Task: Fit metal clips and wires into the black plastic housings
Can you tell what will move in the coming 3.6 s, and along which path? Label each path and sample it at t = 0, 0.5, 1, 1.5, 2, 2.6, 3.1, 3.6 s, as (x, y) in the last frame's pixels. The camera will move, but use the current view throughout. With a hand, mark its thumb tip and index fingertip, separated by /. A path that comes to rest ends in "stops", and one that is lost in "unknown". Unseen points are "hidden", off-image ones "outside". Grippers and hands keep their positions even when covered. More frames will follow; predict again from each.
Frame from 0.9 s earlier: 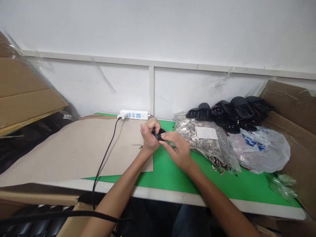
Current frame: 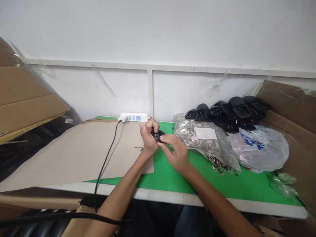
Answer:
black plastic housing: (158, 136) (158, 137) (159, 137) (158, 138) (174, 126) (211, 122) (218, 121) (212, 123)
left hand: (139, 122)/(154, 133) (140, 121)/(155, 134) (141, 120)/(154, 135) (153, 138)/(158, 139) (185, 153)/(184, 149) (173, 135)/(175, 130) (174, 133)/(174, 129) (174, 132)/(173, 129)
right hand: (160, 143)/(159, 142) (160, 144)/(158, 142) (160, 143)/(160, 142) (166, 137)/(164, 131) unknown

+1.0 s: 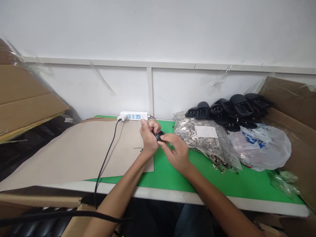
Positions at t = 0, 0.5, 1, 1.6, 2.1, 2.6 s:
black plastic housing: (159, 136) (158, 137) (174, 124) (212, 120) (219, 119) (213, 121)
left hand: (140, 118)/(154, 134) (152, 136)/(158, 138) (185, 151)/(185, 148) (173, 134)/(176, 129) (174, 132)/(174, 127) (175, 130)/(174, 127)
right hand: (160, 142)/(160, 141) (166, 136)/(164, 130) unknown

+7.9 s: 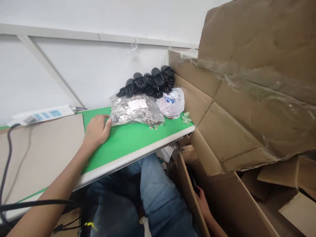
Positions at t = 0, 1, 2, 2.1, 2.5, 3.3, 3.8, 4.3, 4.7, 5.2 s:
black plastic housing: (193, 180) (112, 123) (81, 106) (76, 105) (82, 108) (87, 112) (87, 110) (83, 108) (91, 106) (89, 104)
black plastic housing: hidden (111, 127) (103, 110) (102, 110) (99, 114) (108, 136) (111, 135) stops
small metal clip: hidden hidden hidden hidden hidden hidden hidden hidden (147, 124) (96, 104)
left hand: (111, 120)/(111, 120) (98, 124)/(93, 114) (79, 116)/(82, 117) (77, 115)/(80, 117) (72, 113)/(82, 115) (89, 117)/(91, 117) (90, 116)/(91, 116) (89, 114)/(88, 114) (96, 114)/(94, 112) (89, 112)/(88, 108)
right hand: (192, 186)/(193, 184) (118, 135)/(109, 120) (108, 118)/(99, 102) (107, 118)/(100, 101) (104, 123)/(95, 109) (111, 130)/(108, 132) (121, 127)/(121, 128) (151, 128)/(152, 128) (150, 124)/(148, 123) (98, 104)/(94, 104)

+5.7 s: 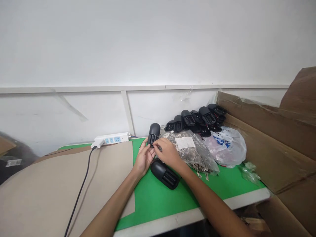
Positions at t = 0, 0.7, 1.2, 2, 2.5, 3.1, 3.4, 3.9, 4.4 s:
black plastic housing: (154, 134) (154, 133) (153, 133) (149, 134) (155, 135) (157, 134) (157, 135) (154, 138) (146, 139)
left hand: (152, 144)/(149, 137) (154, 142)/(151, 136) (155, 140)/(150, 136) (150, 142)/(146, 139) (153, 142)/(150, 141) (155, 143)/(152, 143) (155, 141)/(152, 143) (146, 140)/(151, 142) (145, 139)/(150, 138)
right hand: (155, 146)/(153, 146) (154, 145)/(152, 143) (155, 144)/(152, 143) (152, 147)/(149, 147) (152, 148)/(150, 146) (154, 147)/(150, 145) (154, 146)/(149, 144) (152, 150)/(150, 148) (151, 152)/(150, 149)

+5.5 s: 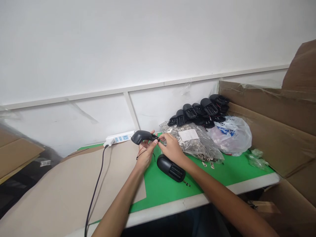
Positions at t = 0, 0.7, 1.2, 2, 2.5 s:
black plastic housing: (144, 136) (145, 136) (145, 136) (147, 134) (150, 126)
left hand: (157, 140)/(151, 132) (142, 134)/(150, 134) (139, 135)/(150, 134) (152, 140)/(152, 133) (154, 140)/(155, 131)
right hand: (160, 142)/(159, 139) (154, 145)/(156, 136) (154, 148)/(154, 137) (154, 144)/(157, 136) (156, 140)/(154, 130)

